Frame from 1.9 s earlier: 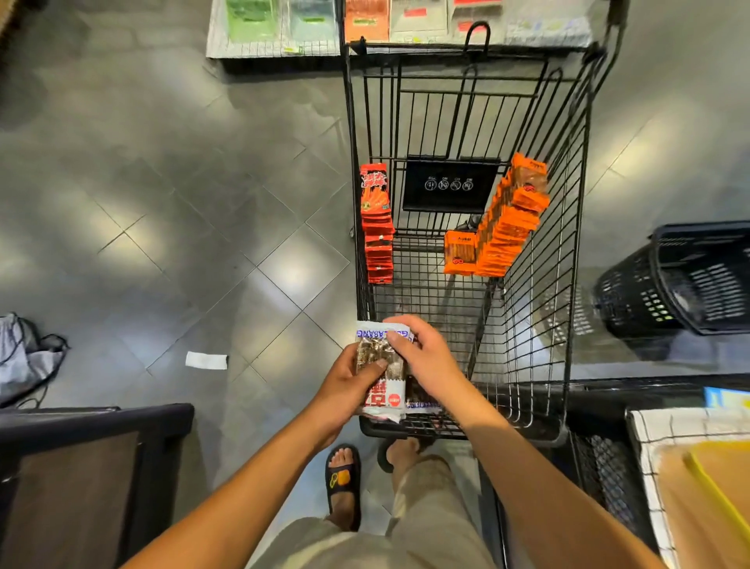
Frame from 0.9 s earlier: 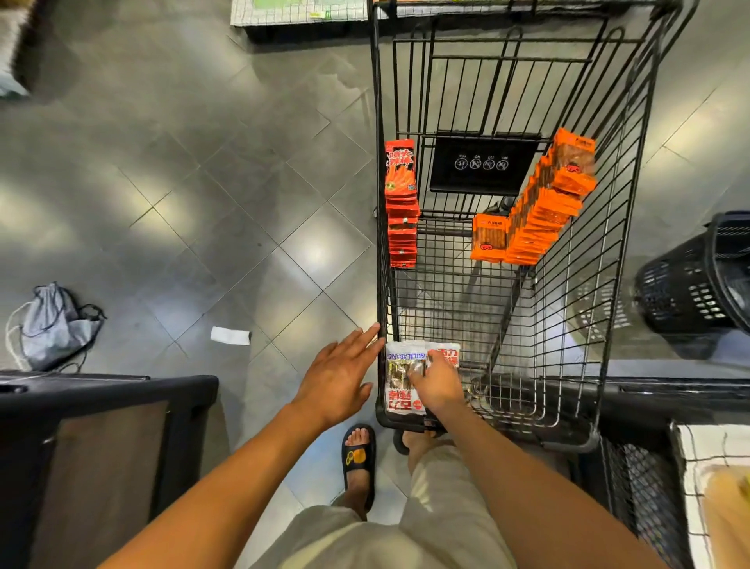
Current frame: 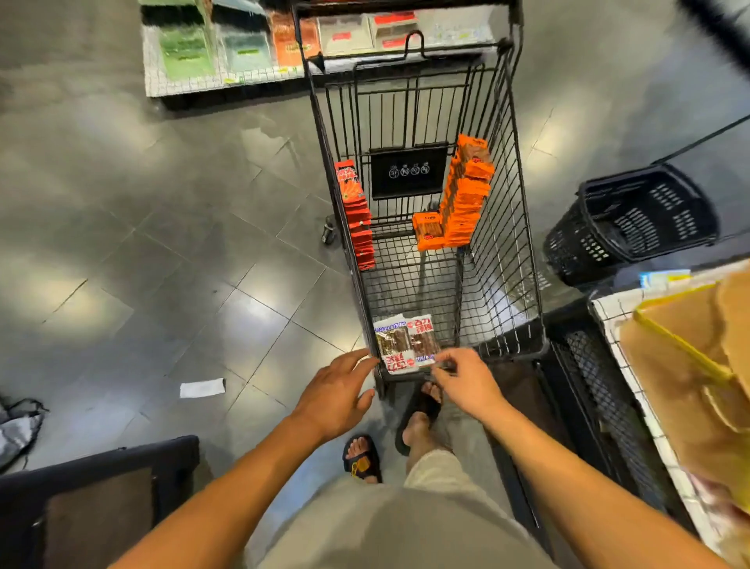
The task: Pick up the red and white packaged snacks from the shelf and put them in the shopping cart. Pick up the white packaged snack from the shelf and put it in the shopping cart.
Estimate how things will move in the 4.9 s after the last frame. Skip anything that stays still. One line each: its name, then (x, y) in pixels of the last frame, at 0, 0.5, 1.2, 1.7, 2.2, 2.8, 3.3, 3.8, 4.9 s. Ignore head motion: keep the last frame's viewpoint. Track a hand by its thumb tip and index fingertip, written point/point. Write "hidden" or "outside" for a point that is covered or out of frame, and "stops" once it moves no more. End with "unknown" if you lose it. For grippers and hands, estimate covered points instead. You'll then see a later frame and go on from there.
left hand: (375, 392)/(379, 356) (551, 460)/(570, 424) outside outside outside outside outside outside outside
right hand: (433, 376)/(435, 365) (606, 479)/(613, 460) outside outside outside outside outside outside outside

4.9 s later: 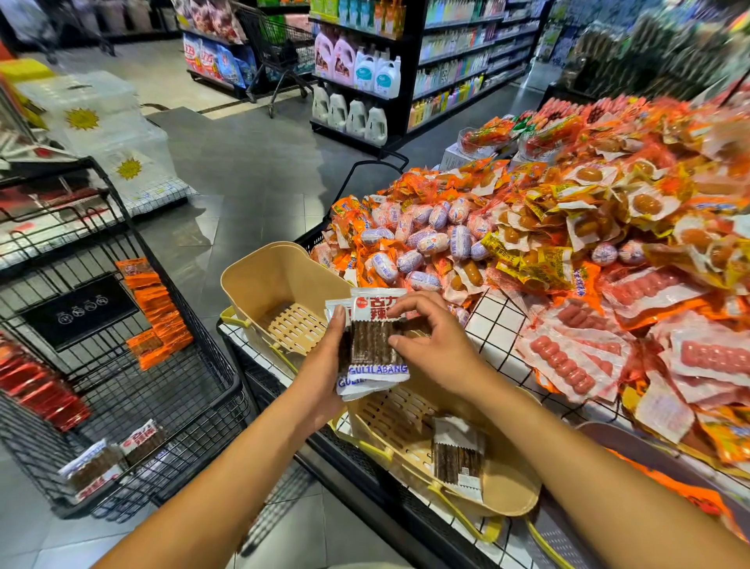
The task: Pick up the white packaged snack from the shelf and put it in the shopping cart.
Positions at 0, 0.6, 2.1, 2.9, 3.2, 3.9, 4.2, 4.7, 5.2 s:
white and red snack packet: (377, 339) (372, 346) outside outside outside (25, 397) (125, 403) (137, 443) (130, 441)
white and red snack packet: (458, 458) (456, 465) (68, 355) (132, 419) (141, 444) (69, 418) (69, 418) hidden hidden
left hand: (350, 313)/(374, 321) (376, 343)/(372, 329) (8, 399)/(18, 388) outside outside (18, 407)/(8, 394) (30, 443)/(16, 425) (42, 450)/(25, 431) (31, 465)/(30, 444)
right hand: (389, 340)/(389, 319) (459, 446)/(433, 440) (89, 338)/(92, 351) (148, 406)/(146, 407) (148, 431)/(154, 424) (42, 394)/(40, 393) (127, 402)/(137, 398) (126, 450)/(147, 437) (133, 439)/(151, 429)

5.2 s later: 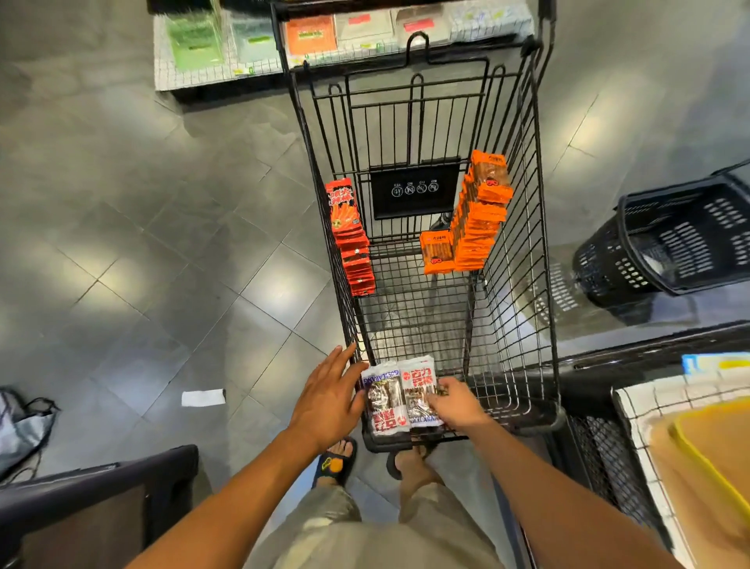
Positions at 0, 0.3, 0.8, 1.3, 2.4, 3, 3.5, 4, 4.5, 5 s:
left hand: (364, 392)/(364, 360) (348, 424)/(362, 390) outside outside outside outside outside outside outside outside
right hand: (426, 397)/(436, 386) (433, 425)/(445, 408) outside outside outside outside outside outside outside outside

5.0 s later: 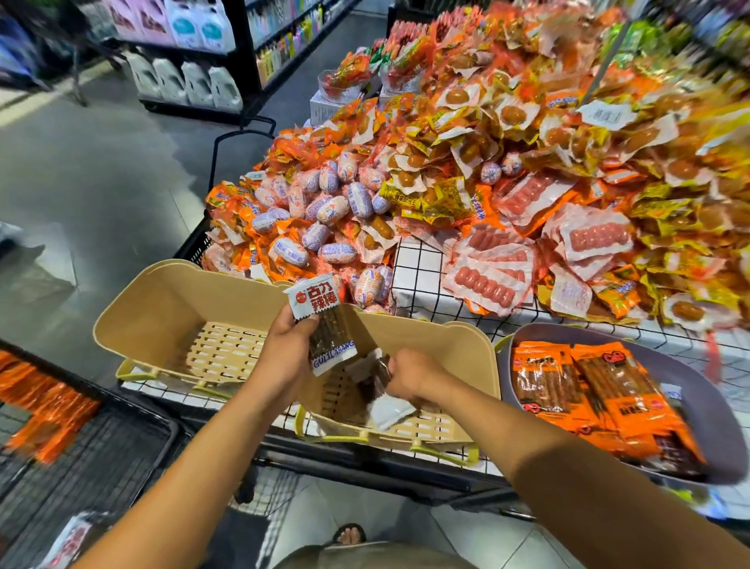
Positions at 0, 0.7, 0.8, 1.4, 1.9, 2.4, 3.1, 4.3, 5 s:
white and red snack packet: (380, 389) (543, 318) (577, 337) (587, 376) (584, 375) (560, 392) (370, 506) outside outside
orange snack packet: (621, 386) (621, 386) (621, 386) (621, 386) (655, 370) (636, 369) (457, 421) outside outside
left hand: (314, 316)/(324, 297) (525, 312)/(528, 307) (536, 323)/(540, 314) (547, 354)/(551, 339) (541, 355)/(546, 343) (519, 370)/(526, 350) (329, 502)/(330, 473) outside outside
right hand: (396, 388)/(396, 385) (551, 352)/(543, 325) (590, 362)/(575, 340) (651, 397)/(660, 379) (643, 356)/(634, 337) (623, 365)/(637, 340) (446, 428)/(437, 396) outside outside

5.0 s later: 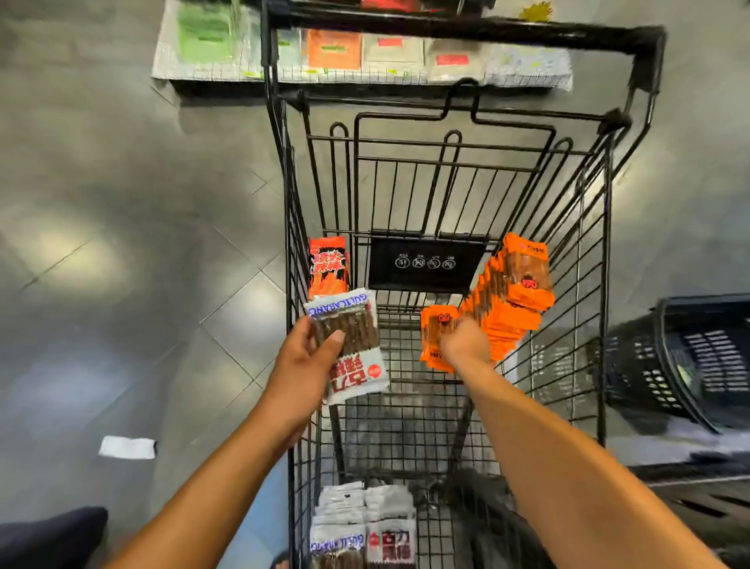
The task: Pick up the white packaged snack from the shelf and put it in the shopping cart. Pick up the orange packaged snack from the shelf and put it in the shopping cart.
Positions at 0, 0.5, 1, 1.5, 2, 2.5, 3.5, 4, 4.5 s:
white and red snack packet: (348, 346) (353, 349) (353, 350) (351, 350) (396, 446) outside outside outside hidden
left hand: (335, 335)/(341, 320) (345, 340)/(348, 318) (346, 341)/(351, 318) (342, 339)/(347, 318) (345, 446)/(341, 383) (310, 517)/(331, 456) outside outside unknown
right hand: (447, 334)/(451, 339) (445, 333)/(462, 308) (419, 348)/(438, 313) (411, 323)/(403, 318) (405, 445)/(401, 433) outside/(417, 549) outside outside unknown

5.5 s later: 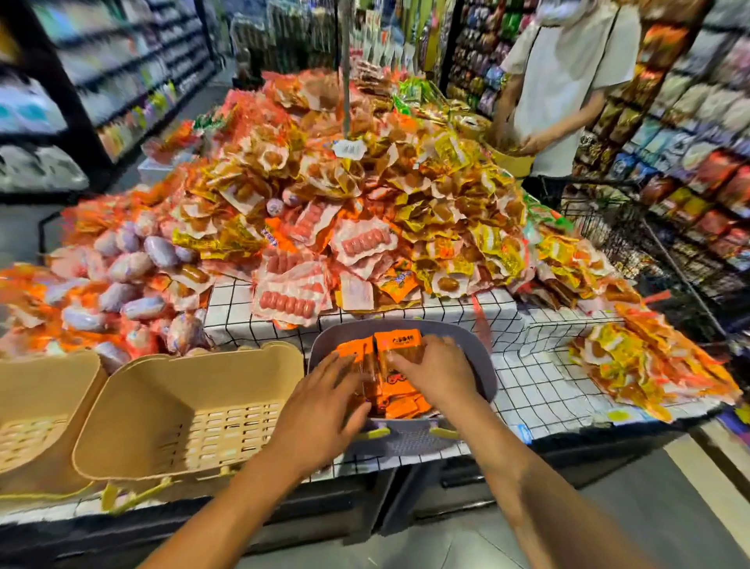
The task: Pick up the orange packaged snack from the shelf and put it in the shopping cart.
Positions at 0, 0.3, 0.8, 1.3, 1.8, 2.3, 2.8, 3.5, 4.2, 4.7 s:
orange snack packet: (400, 361) (413, 357) (348, 353) (324, 357) hidden hidden hidden hidden hidden hidden
orange snack packet: hidden hidden (401, 365) (415, 344) (317, 359) (293, 363) (295, 361) hidden hidden hidden
orange snack packet: hidden hidden hidden hidden hidden (359, 372) (342, 334) (287, 362) (252, 437) outside
orange snack packet: hidden hidden hidden hidden hidden hidden hidden (354, 370) (362, 365) (199, 550)
left hand: (365, 404)/(363, 377) (364, 399)/(361, 362) (349, 342)/(360, 336) (319, 339)/(335, 335) (323, 349)/(327, 343) (292, 355)/(297, 343) (280, 340)/(298, 333) (285, 353)/(284, 341) (243, 440)/(246, 421) outside
right hand: (387, 356)/(416, 353) (417, 347)/(428, 341) (390, 338)/(400, 336) (428, 329)/(428, 327) (369, 344)/(373, 350) (353, 371)/(375, 367) (351, 331)/(353, 328) (350, 363)/(379, 362) (364, 376)/(357, 366) (209, 562)/(185, 539)

